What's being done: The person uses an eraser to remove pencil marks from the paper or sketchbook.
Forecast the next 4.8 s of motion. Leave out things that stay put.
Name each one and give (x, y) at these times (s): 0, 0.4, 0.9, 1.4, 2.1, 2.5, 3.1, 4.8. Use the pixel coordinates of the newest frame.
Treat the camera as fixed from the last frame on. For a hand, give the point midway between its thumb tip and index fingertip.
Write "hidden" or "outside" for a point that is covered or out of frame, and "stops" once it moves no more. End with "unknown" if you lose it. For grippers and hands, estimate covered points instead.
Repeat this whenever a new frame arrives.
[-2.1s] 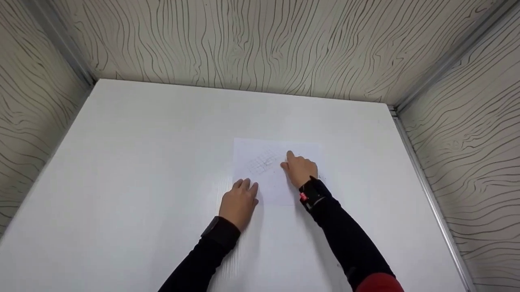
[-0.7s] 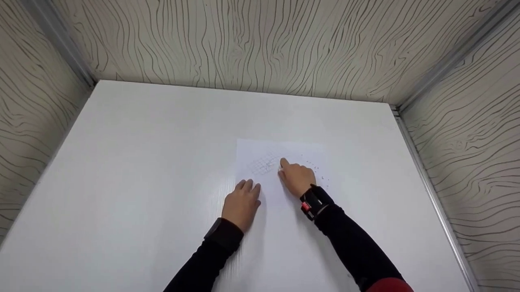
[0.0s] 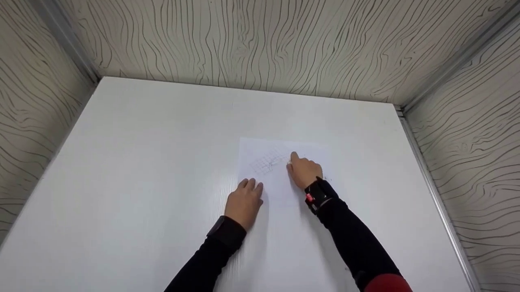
small white eraser: (290, 162) (273, 166) (273, 164) (269, 165) (271, 164) (270, 163) (267, 163) hidden
right hand: (295, 173) (281, 172) (281, 171) (279, 171) stops

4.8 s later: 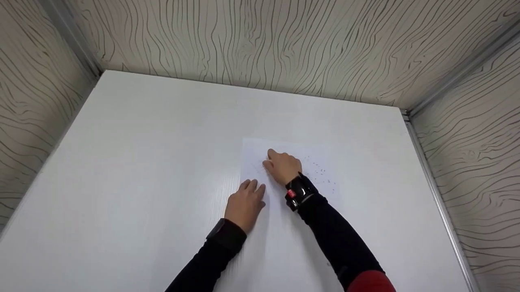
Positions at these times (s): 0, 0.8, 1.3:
small white eraser: hidden (272, 167) (262, 174)
left hand: (270, 201) (268, 204) (256, 203)

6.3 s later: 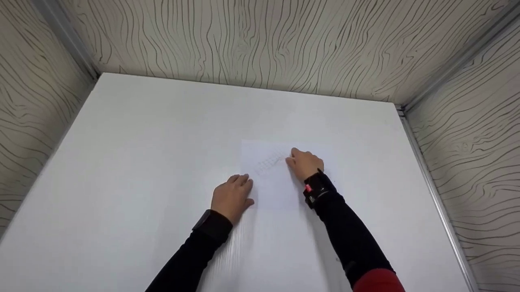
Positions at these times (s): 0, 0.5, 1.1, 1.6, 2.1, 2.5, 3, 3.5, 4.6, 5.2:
small white eraser: (290, 157) (275, 160) (269, 163) (268, 170) (261, 171) (262, 170) (264, 171) (267, 174) (273, 170) (259, 169)
right hand: (294, 168) (282, 172) (277, 173) (276, 178) (270, 179) (270, 179) (273, 179) (275, 183) (281, 180) (266, 177)

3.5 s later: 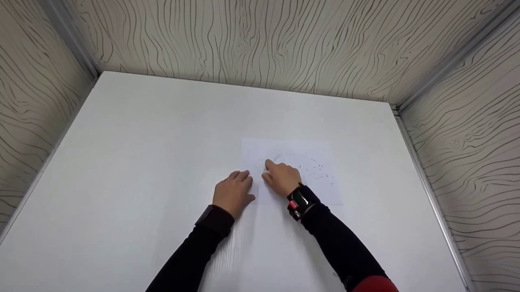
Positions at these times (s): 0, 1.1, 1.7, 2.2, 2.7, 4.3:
small white eraser: (266, 170) (273, 167) (259, 166) (257, 166) (257, 169) (269, 160)
right hand: (275, 179) (280, 177) (266, 173) (266, 174) (265, 176) (278, 167)

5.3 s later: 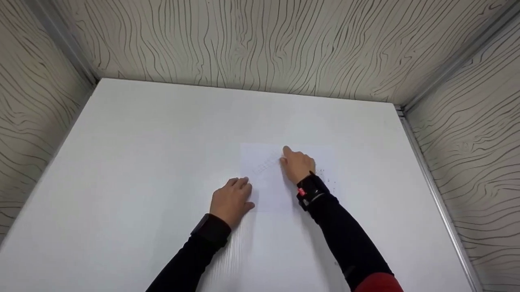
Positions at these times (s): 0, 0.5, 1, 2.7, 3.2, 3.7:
small white eraser: (284, 157) (290, 155) (301, 157) (285, 157) (282, 162) (286, 164)
left hand: (258, 203) (257, 205) (254, 203) (275, 211) stops
right hand: (289, 166) (295, 165) (306, 166) (293, 167) (294, 170) (298, 173)

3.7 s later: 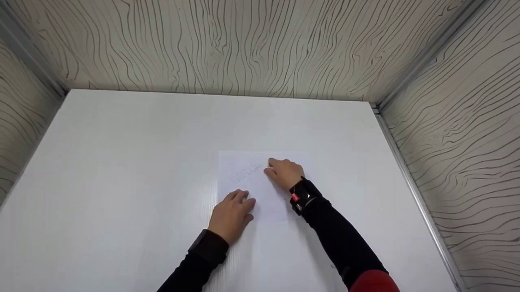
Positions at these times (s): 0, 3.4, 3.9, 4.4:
small white eraser: (268, 167) (254, 164) (257, 159) (262, 155)
right hand: (280, 175) (267, 170) (270, 166) (273, 163)

